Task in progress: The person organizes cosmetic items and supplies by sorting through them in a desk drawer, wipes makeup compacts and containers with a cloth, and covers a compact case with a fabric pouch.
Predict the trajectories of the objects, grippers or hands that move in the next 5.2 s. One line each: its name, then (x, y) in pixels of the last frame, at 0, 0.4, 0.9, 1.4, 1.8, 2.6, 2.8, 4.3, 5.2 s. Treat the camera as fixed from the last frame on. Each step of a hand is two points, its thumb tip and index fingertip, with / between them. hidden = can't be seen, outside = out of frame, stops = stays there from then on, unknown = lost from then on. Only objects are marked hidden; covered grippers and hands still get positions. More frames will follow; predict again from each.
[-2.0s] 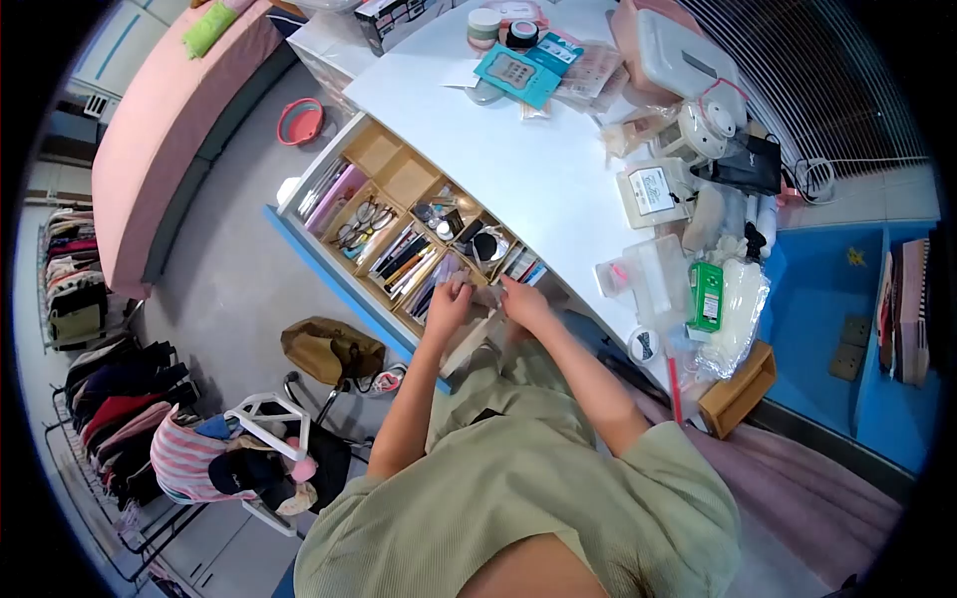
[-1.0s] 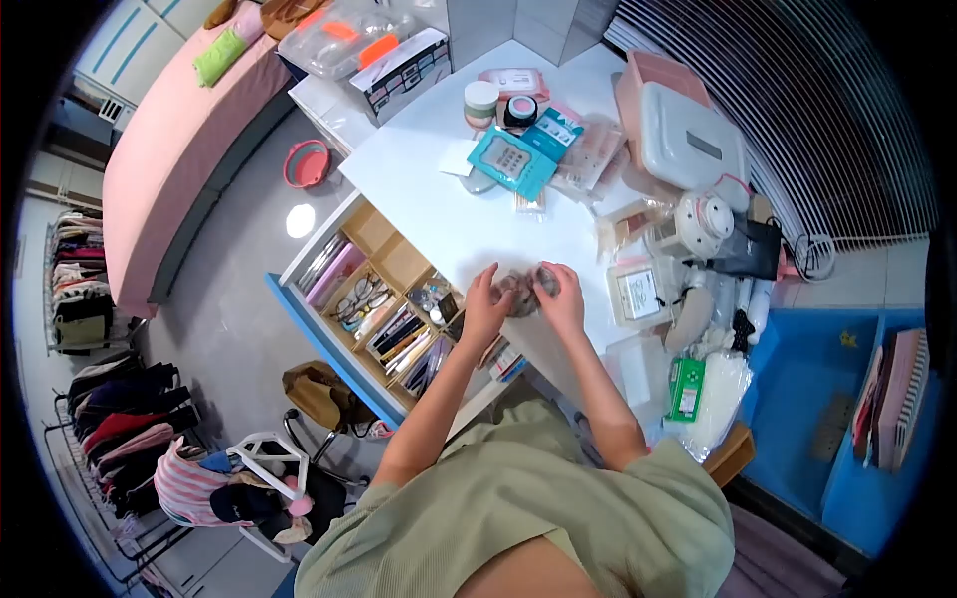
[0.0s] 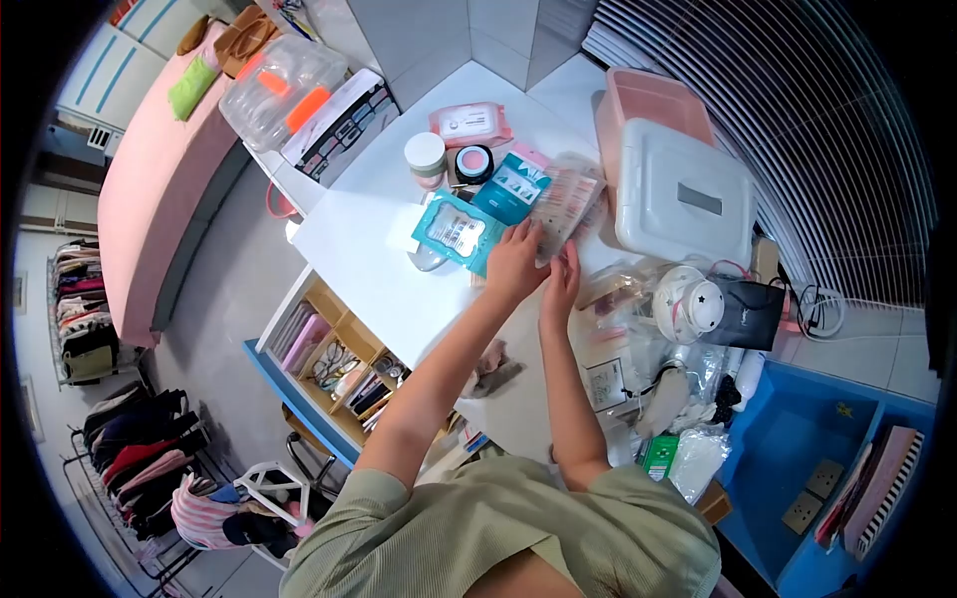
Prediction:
clear eyelid tape packet with beige strips: (564, 206) (559, 207) (540, 212) (489, 326) (435, 430) (422, 474) (428, 469) (433, 459) hidden
left hand: (546, 258)/(539, 223) (531, 263)/(534, 233) (509, 280)/(514, 265) (434, 369)/(450, 351) (376, 465)/(388, 454) (390, 509)/(395, 501) (400, 502)/(405, 494) (416, 486)/(420, 473) (502, 331)/(508, 299)
right hand: (554, 259)/(568, 240) (552, 256)/(557, 236) (544, 267)/(550, 247) (526, 327)/(557, 269) (473, 432)/(460, 414) (441, 475)/(437, 469) (446, 473)/(444, 470) (445, 475)/(432, 466) (537, 286)/(547, 264)

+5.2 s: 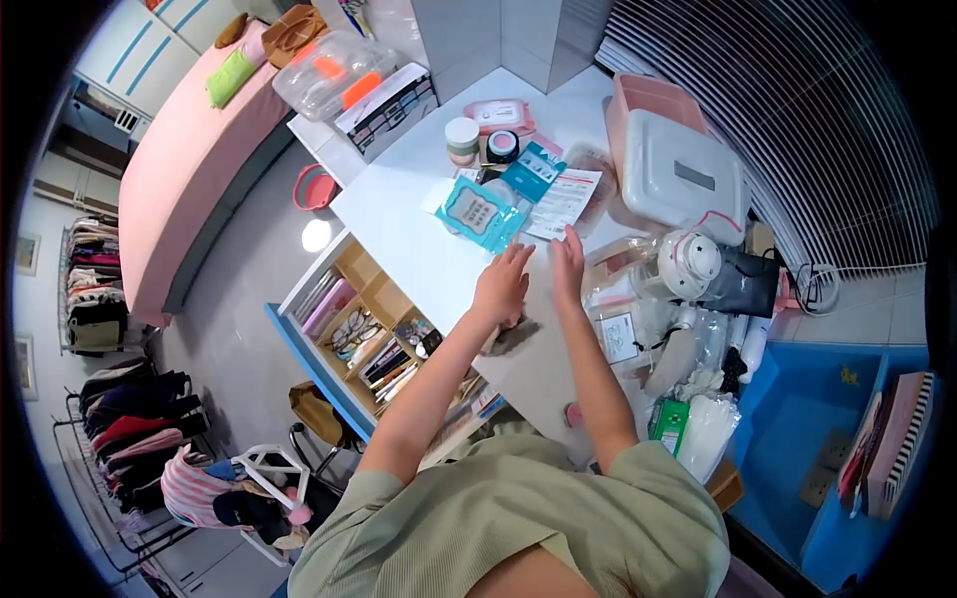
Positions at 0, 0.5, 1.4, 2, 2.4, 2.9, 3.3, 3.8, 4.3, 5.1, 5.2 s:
flat packet with white printed back: (564, 202) (551, 203) (435, 399) (467, 414) (474, 410) (483, 396) (483, 396) (479, 393) (484, 393) hidden hidden
left hand: (525, 279)/(531, 248) (533, 246)/(540, 227) (396, 432)/(404, 419) (440, 437)/(443, 426) (448, 447)/(455, 430) (461, 431)/(467, 414) (470, 431)/(471, 412) (491, 425)/(488, 398) (482, 415)/(483, 393) (498, 324)/(508, 313) (507, 309)/(517, 297)
right hand: (556, 241)/(564, 227) (553, 256)/(556, 231) (448, 401)/(445, 395) (479, 411)/(478, 407) (481, 417)/(478, 411) (473, 436)/(467, 424) (475, 426)/(477, 414) (481, 422)/(478, 405) (483, 427)/(475, 412) (533, 291)/(551, 262) (543, 272)/(561, 247)

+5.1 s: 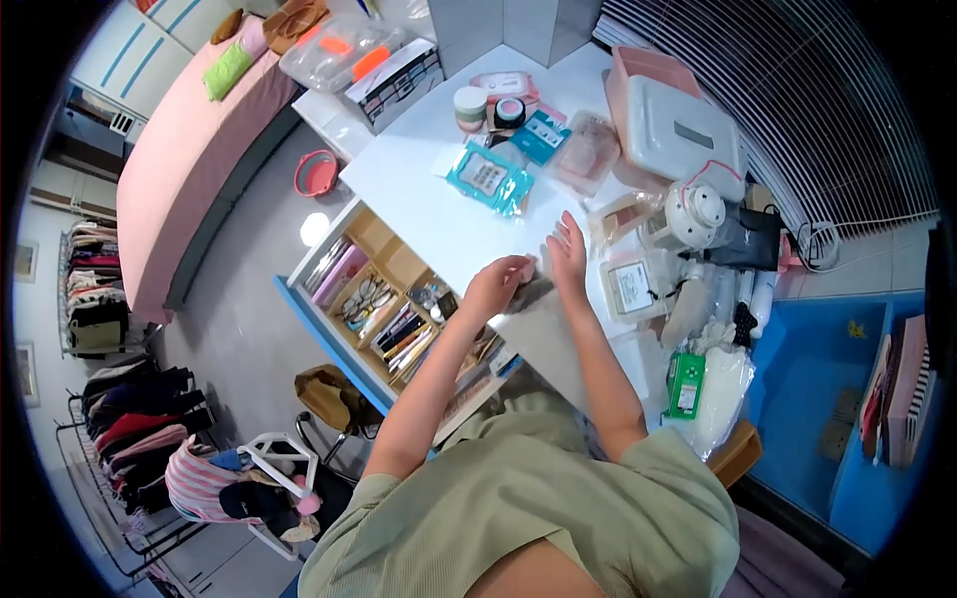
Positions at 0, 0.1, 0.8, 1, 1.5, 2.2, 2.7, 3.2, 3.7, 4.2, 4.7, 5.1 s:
clear eyelid tape packet with red patch: (585, 154) (585, 154) (587, 147) (586, 143) (574, 151) (451, 280) (435, 371) (451, 406) (458, 402) (461, 397) hidden hidden
left hand: (516, 273)/(526, 262) (525, 257)/(534, 246) (587, 189)/(587, 157) (588, 182)/(585, 154) (544, 167)/(548, 159) (383, 292)/(401, 291) (391, 396)/(390, 394) (414, 438)/(414, 434) (432, 440)/(432, 429) (443, 435)/(441, 421) (446, 388)/(451, 369) (502, 292)/(516, 275)
right hand: (550, 239)/(565, 213) (558, 220)/(574, 198) (598, 163)/(602, 158) (603, 163)/(608, 159) (593, 173)/(601, 160) (492, 260)/(493, 249) (466, 360)/(461, 352) (480, 389)/(473, 384) (485, 394)/(474, 383) (482, 398)/(473, 387) (475, 364)/(463, 357) (541, 244)/(540, 222)

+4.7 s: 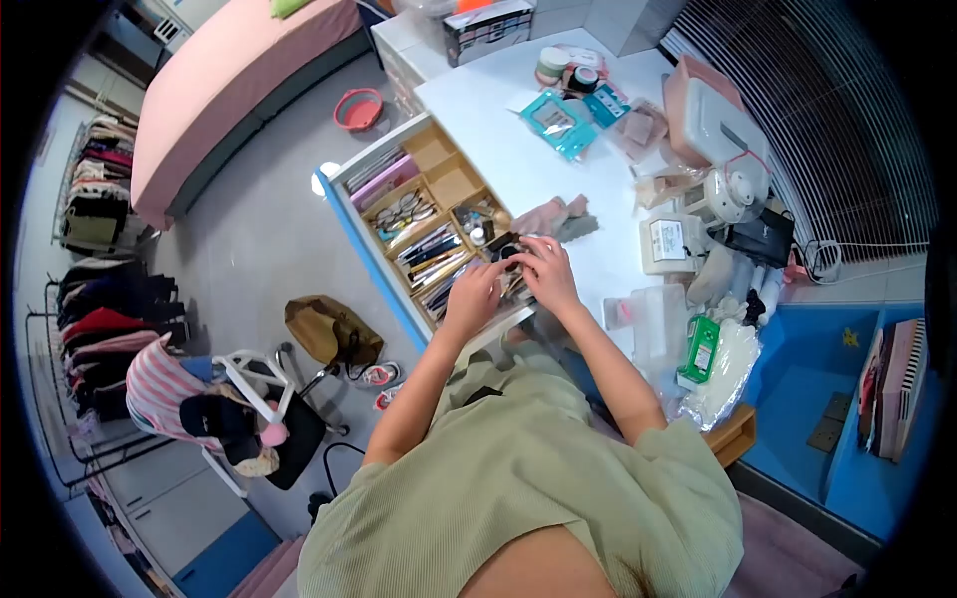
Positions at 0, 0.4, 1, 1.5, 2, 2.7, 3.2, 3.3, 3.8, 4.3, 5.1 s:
clear eyelid tape packet with beige strips: (637, 130) (637, 130) (637, 130) (637, 125) (636, 113) (586, 156) (480, 259) (471, 281) (469, 329) stops
left hand: (497, 284)/(509, 263) (569, 205)/(584, 193) (620, 155)/(633, 139) (634, 149)/(640, 127) (623, 133)/(625, 118) (557, 161)/(557, 153) (440, 269)/(438, 262) (432, 292)/(428, 287) (435, 348)/(435, 346) (460, 352)/(457, 330) (476, 366)/(458, 337)
right hand: (528, 269)/(518, 258) (608, 175)/(610, 156) (641, 136)/(649, 146) (649, 134)/(652, 133) (647, 126)/(652, 118) (619, 143)/(627, 118) (519, 241)/(520, 233) (507, 262)/(509, 255) (498, 309)/(499, 304) (503, 315)/(496, 305) (496, 335)/(493, 317)

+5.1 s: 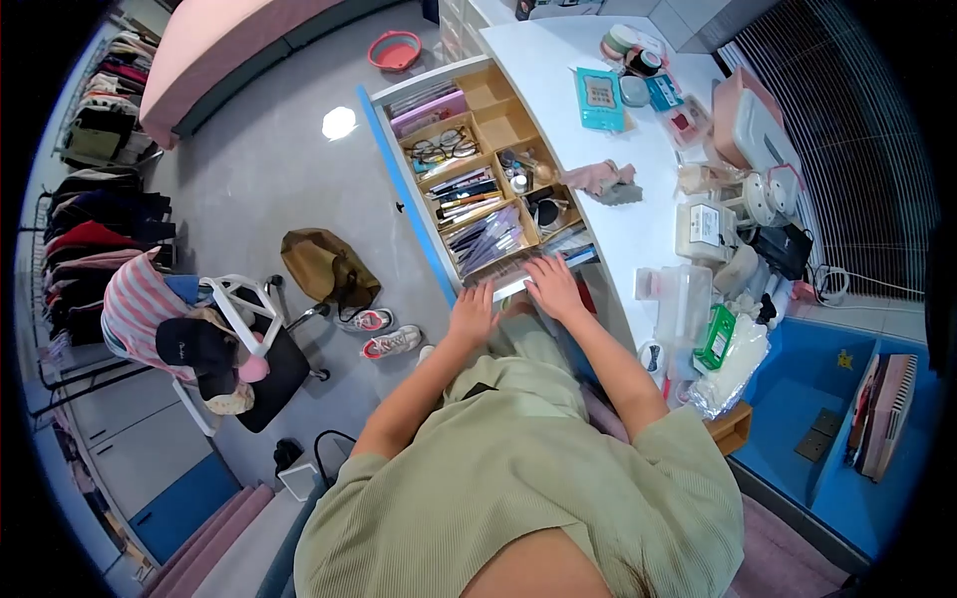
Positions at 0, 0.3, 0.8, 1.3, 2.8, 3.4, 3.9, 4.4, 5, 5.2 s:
clear eyelid tape packet with red patch: (686, 121) (686, 121) (686, 121) (686, 121) (686, 117) (694, 113) (695, 115) (649, 125) (525, 195) (512, 232)
left hand: (501, 314)/(486, 281) (500, 306)/(494, 272) (544, 229)/(561, 202) (605, 173)/(618, 159) (665, 131)/(678, 118) (676, 126)/(684, 111) (675, 111)/(683, 103) (619, 115)/(625, 108) (484, 189)/(481, 185) (469, 242)/(475, 233)
right hand: (528, 284)/(528, 265) (530, 278)/(531, 254) (575, 223)/(585, 188) (646, 153)/(660, 138) (686, 127)/(698, 134) (690, 120)/(694, 120) (695, 117)/(705, 116) (680, 121)/(710, 103) (581, 180)/(586, 176) (562, 213)/(567, 210)

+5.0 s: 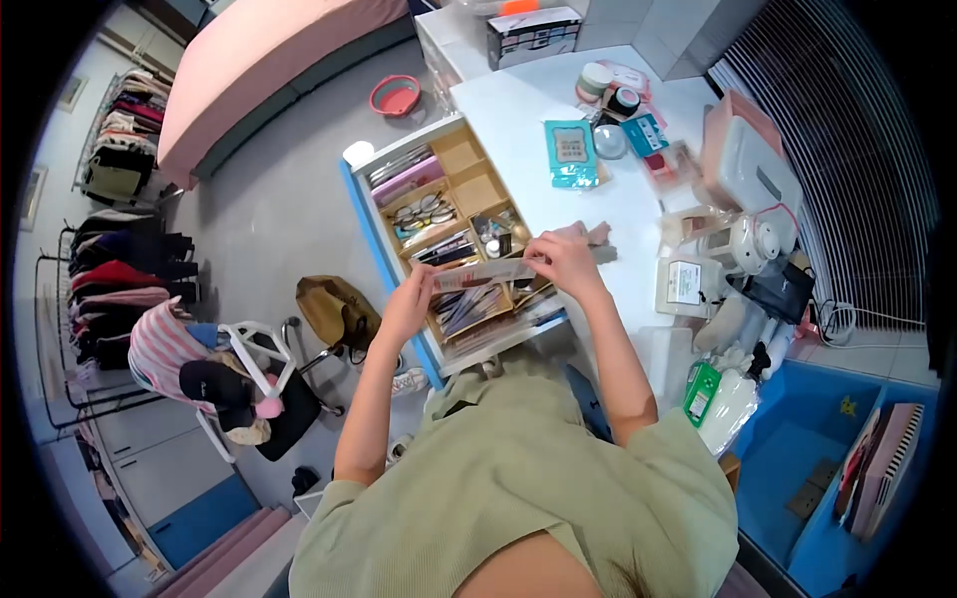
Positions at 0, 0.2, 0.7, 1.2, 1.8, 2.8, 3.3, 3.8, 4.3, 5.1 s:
clear eyelid tape packet with red patch: (481, 274) (466, 313) (467, 345) (467, 345) (473, 340) hidden hidden hidden hidden hidden
clear eyelid tape packet with red patch: (673, 164) (673, 164) (673, 164) (673, 164) (673, 164) (673, 164) (673, 164) (673, 164) (666, 166) (637, 173)
left hand: (433, 279)/(433, 272) (427, 324)/(433, 315) (438, 357)/(445, 350) (448, 358)/(454, 351) (448, 355)/(453, 345) (488, 321)/(495, 312) (587, 241)/(595, 236) (640, 187)/(652, 172) (653, 184)/(659, 176) (608, 150)/(612, 146)
right hand: (529, 261)/(535, 256) (515, 292)/(522, 288) (514, 324)/(517, 317) (511, 330)/(507, 324) (511, 326)/(506, 322) (524, 303)/(516, 287) (623, 211)/(634, 194) (659, 183)/(672, 193) (666, 182)/(664, 179) (663, 180)/(703, 165)

